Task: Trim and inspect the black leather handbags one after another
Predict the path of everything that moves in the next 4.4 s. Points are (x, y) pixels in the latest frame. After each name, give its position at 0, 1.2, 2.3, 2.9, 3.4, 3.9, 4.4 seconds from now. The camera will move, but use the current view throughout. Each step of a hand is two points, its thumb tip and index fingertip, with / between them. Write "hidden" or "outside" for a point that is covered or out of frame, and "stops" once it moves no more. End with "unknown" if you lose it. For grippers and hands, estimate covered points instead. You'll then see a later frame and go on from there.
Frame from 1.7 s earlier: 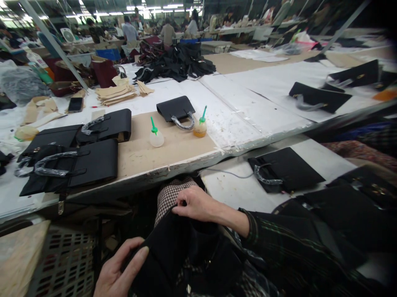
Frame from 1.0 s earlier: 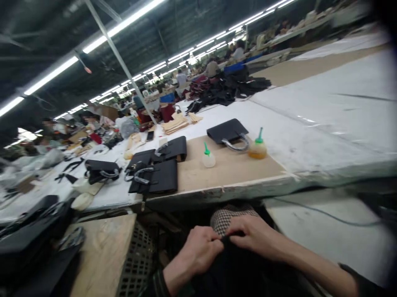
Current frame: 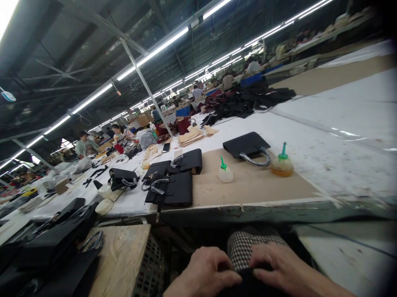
black leather handbag: (248, 285) outside outside outside outside outside outside
left hand: (238, 283)/(234, 281) (255, 272)/(258, 273) (289, 296)/(296, 296) (297, 296)/outside (299, 296)/outside (294, 295)/outside (300, 293)/outside

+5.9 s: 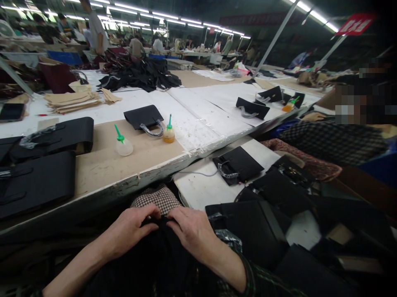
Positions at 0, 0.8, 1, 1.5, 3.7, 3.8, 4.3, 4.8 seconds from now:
black leather handbag: (161, 264) (163, 265) (160, 263) (164, 263) (139, 272) (149, 278) (162, 271) (164, 263)
left hand: (158, 226)/(160, 221) (157, 227)/(159, 222) (157, 226)/(159, 221) (161, 224)/(165, 220) (141, 242)/(141, 239) (140, 235)/(142, 240) stops
right hand: (170, 224)/(169, 221) (168, 225)/(168, 225) (168, 227)/(167, 223) (169, 222)/(168, 221) (154, 232)/(150, 233) (156, 235)/(142, 236) (157, 233)/(149, 232) (158, 229)/(158, 227)

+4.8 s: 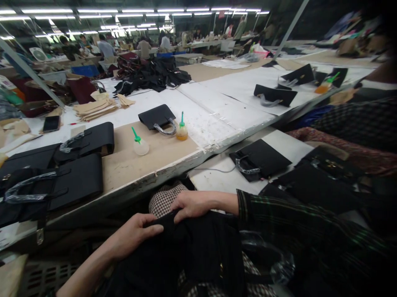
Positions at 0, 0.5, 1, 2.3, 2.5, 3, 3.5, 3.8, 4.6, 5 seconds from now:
black leather handbag: (186, 256) (191, 249) (190, 249) (190, 253) (190, 253) (191, 251) (191, 248) (191, 248) (194, 244) (195, 243)
left hand: (165, 228)/(165, 232) (160, 238)/(167, 226) (163, 238)/(171, 225) (170, 227)/(176, 223) (168, 227)/(173, 220) (168, 225)/(173, 219) (168, 225)/(173, 210) (169, 225)/(174, 210) (175, 212)/(171, 221) (179, 213)/(183, 216)
right hand: (178, 224)/(178, 222) (184, 217)/(184, 217) (179, 214)/(171, 208) (179, 220)/(177, 222) (179, 219)/(175, 217) (178, 217)/(178, 218) (177, 214)/(186, 214) (177, 213)/(184, 213) (186, 212)/(180, 199) (188, 211)/(180, 208)

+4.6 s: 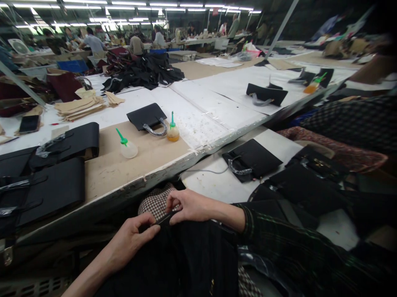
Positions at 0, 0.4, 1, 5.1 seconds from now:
black leather handbag: (180, 261) (182, 259) (179, 267) (135, 279)
left hand: (160, 225)/(156, 234) (164, 225)/(170, 227) (167, 231)/(167, 236) outside/(94, 285)
right hand: (172, 223)/(167, 207) (175, 222)/(167, 218) (171, 232)/(166, 226) (130, 237)/(133, 230)

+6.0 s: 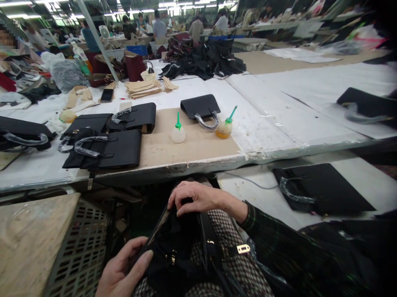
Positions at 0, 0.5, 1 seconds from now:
right hand: (179, 218)/(184, 214) (175, 216)/(177, 213) (175, 209)/(177, 207)

